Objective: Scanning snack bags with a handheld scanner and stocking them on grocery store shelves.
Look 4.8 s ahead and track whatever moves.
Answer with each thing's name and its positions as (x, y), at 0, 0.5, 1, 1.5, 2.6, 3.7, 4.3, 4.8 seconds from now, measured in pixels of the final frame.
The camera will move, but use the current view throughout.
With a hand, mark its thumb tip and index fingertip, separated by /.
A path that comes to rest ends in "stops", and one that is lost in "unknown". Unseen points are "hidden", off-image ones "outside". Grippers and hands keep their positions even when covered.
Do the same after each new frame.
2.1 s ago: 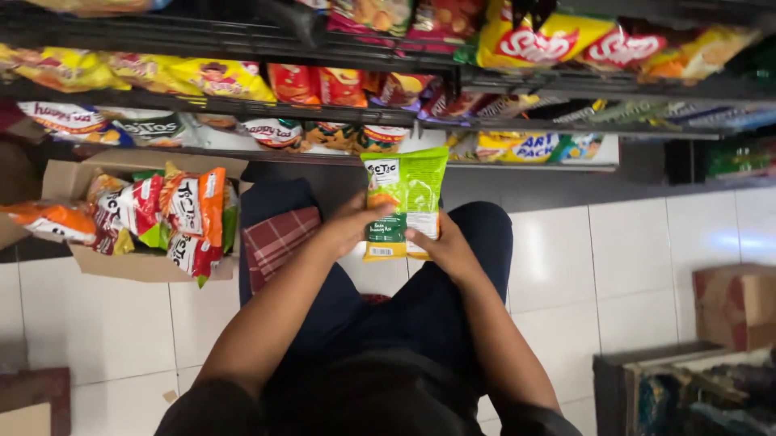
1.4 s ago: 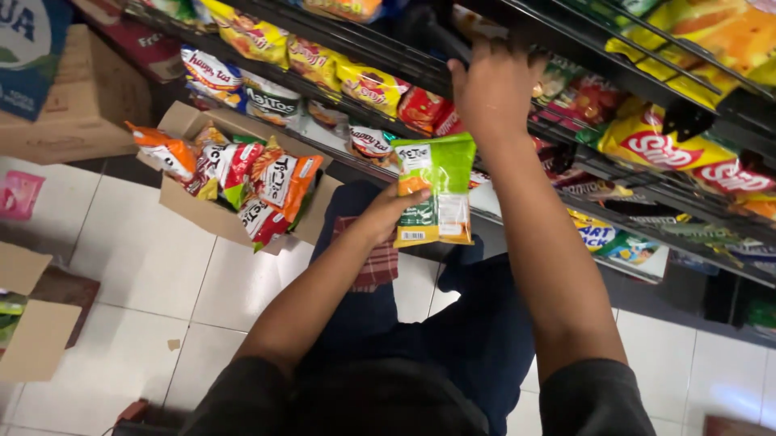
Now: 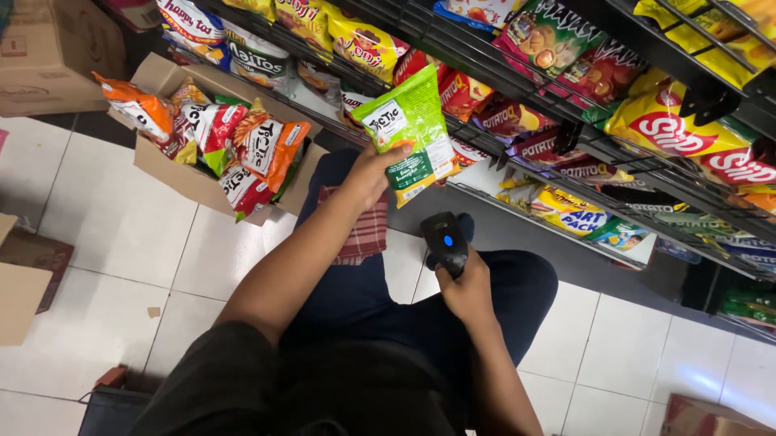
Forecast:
green TicTic snack bag: (409, 136) (407, 132) (353, 124) (348, 139) (645, 164) outside outside outside
black handheld barcode scanner: (446, 246) (447, 238) outside outside outside stops
left hand: (408, 149)/(407, 133) (406, 148)/(404, 128) (346, 145)/(346, 122) (343, 156)/(340, 132) (610, 168)/(669, 51) outside outside outside
right hand: (441, 267)/(446, 244) (440, 261)/(450, 239) (443, 42)/(466, 2) (423, 9)/outside (589, 183)/(625, 152) outside outside outside

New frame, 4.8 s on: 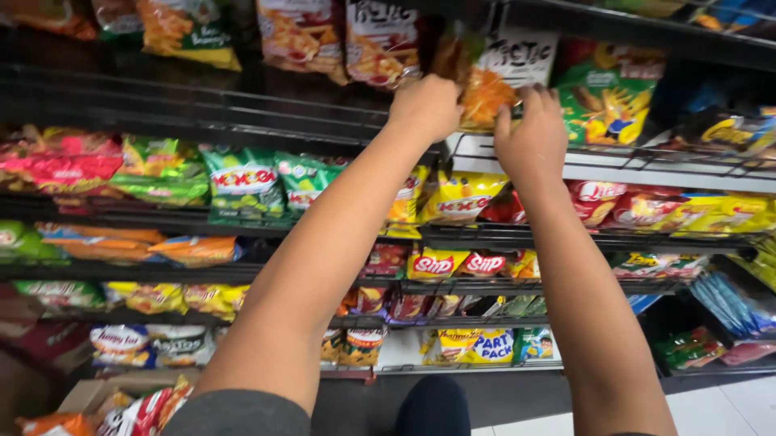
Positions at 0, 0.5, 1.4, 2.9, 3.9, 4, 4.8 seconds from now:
orange TicTic snack bag: hidden hidden (220, 384) (264, 315) (303, 379) (301, 379) (248, 360)
left hand: (461, 112)/(451, 103) (379, 219)/(387, 193) (240, 412)/(226, 394) (266, 360)/(249, 336) (286, 355)/(281, 343) (286, 355)/(277, 342) (183, 364)/(221, 341)
right hand: (503, 108)/(522, 90) (402, 251)/(399, 228) (264, 425)/(268, 383) (275, 384)/(308, 320) (318, 381)/(322, 350) (317, 378)/(321, 349) (346, 389)/(340, 347)

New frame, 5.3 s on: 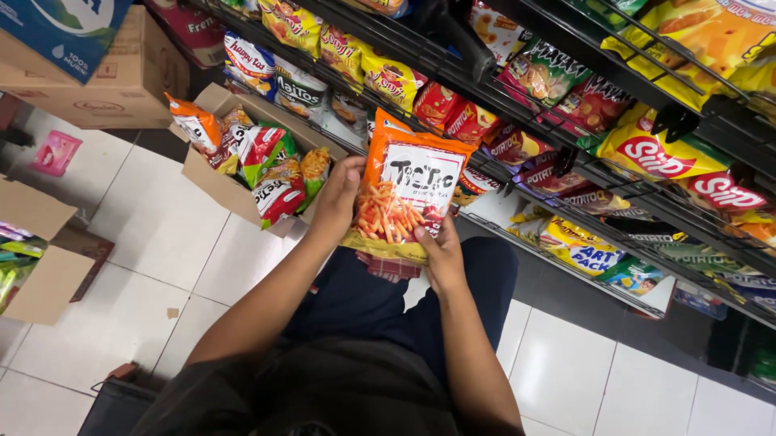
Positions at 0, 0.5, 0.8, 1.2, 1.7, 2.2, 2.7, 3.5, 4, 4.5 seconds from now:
orange TicTic snack bag: (406, 191) (364, 191) (368, 220) (352, 225) (327, 158) (425, 216) (445, 260) (433, 209) (439, 223) (437, 241)
maroon plaid cloth: (390, 265) (390, 265) (390, 265) (390, 265) (396, 244) (491, 264) (504, 242) (483, 252) (477, 271) (472, 244)
left hand: (354, 172)/(365, 162) (347, 182)/(353, 175) (317, 172)/(327, 151) (339, 204)/(343, 199) (302, 166)/(320, 144) (403, 191)/(419, 194) (443, 249)/(449, 232) (394, 175)/(421, 178) (403, 179)/(431, 190) (421, 205)/(452, 225)
right hand: (417, 227)/(426, 202) (433, 232)/(410, 212) (368, 277)/(389, 231) (396, 258)/(396, 230) (392, 261)/(393, 237) (519, 262)/(503, 256) (498, 252)/(522, 231) (485, 255)/(493, 239) (485, 262)/(474, 253) (457, 261)/(463, 234)

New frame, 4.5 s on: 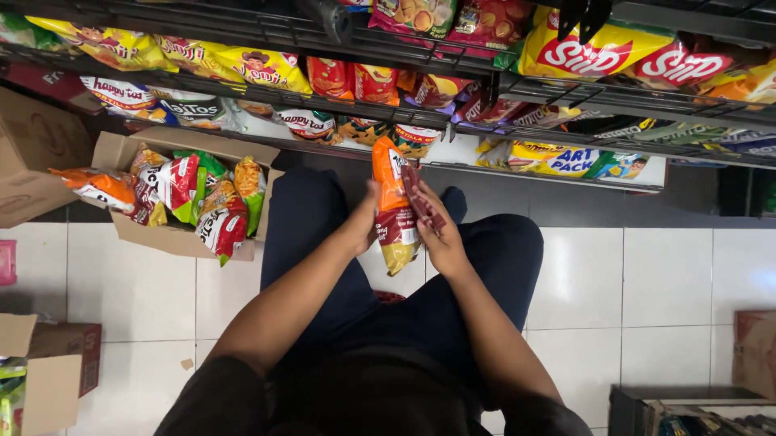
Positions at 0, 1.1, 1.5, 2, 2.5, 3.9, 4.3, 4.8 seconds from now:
black handheld barcode scanner: (327, 17) (327, 17) (327, 17) (327, 17) (327, 17) (338, 71) (452, 207) (427, 245)
orange TicTic snack bag: (395, 206) (244, 156) (320, 162) (388, 196) (408, 158) (396, 159) (387, 145) (390, 151)
maroon plaid cloth: (422, 200) (390, 208) (292, 227) stops
left hand: (363, 177)/(406, 184) (164, 144)/(207, 110) (256, 154)/(293, 135) (366, 170)/(362, 154) (375, 177)/(366, 153) (397, 188)/(394, 162) (389, 186)/(387, 163) (392, 183)/(393, 159)
right hand: (416, 222)/(413, 192) (395, 231)/(385, 217) (432, 207)/(387, 195) (411, 226)/(413, 198) (423, 205)/(426, 171) (396, 118)/(410, 91) (459, 235)/(462, 218) (437, 269)/(446, 254)

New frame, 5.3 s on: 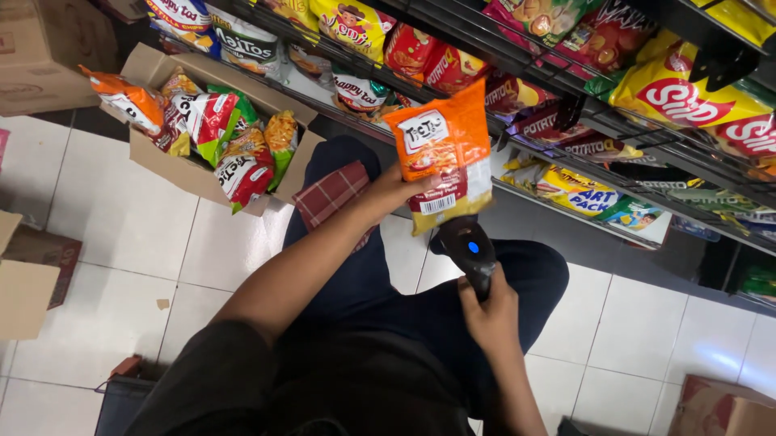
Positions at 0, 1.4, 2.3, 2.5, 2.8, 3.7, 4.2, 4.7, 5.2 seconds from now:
black handheld barcode scanner: (469, 252) (486, 233) outside outside outside stops
orange TicTic snack bag: (444, 157) (460, 200) (406, 232) (374, 224) (317, 153) hidden outside outside outside
left hand: (435, 178)/(439, 161) (450, 211)/(452, 197) (391, 253)/(398, 226) (361, 255)/(370, 228) (335, 210)/(333, 170) unknown
right hand: (466, 279)/(476, 264) (511, 222)/(487, 209) outside outside (376, 235)/(399, 180) outside outside outside unknown

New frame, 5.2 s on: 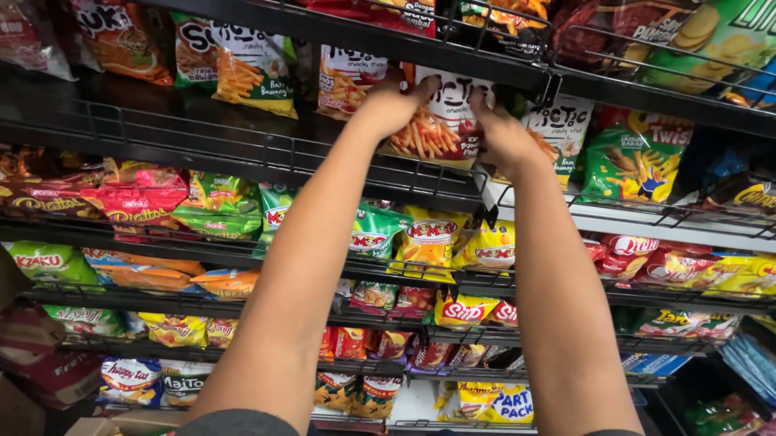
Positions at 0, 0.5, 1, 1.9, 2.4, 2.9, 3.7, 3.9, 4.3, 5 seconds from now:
orange TicTic snack bag: outside outside outside outside outside outside outside (168, 402) (343, 402) (334, 427)
left hand: (439, 84)/(408, 68) (432, 82)/(406, 89) (432, 95)/(412, 85) (415, 116)/(399, 96) (279, 370)/(274, 359) outside outside outside outside/(325, 395) (312, 406)/(308, 384)
right hand: (474, 96)/(478, 97) (467, 83)/(483, 91) (464, 92)/(475, 102) (437, 136)/(462, 127) (318, 400)/(316, 364) outside outside (289, 432)/(294, 390) (402, 414)/(368, 378) (361, 413)/(339, 407)

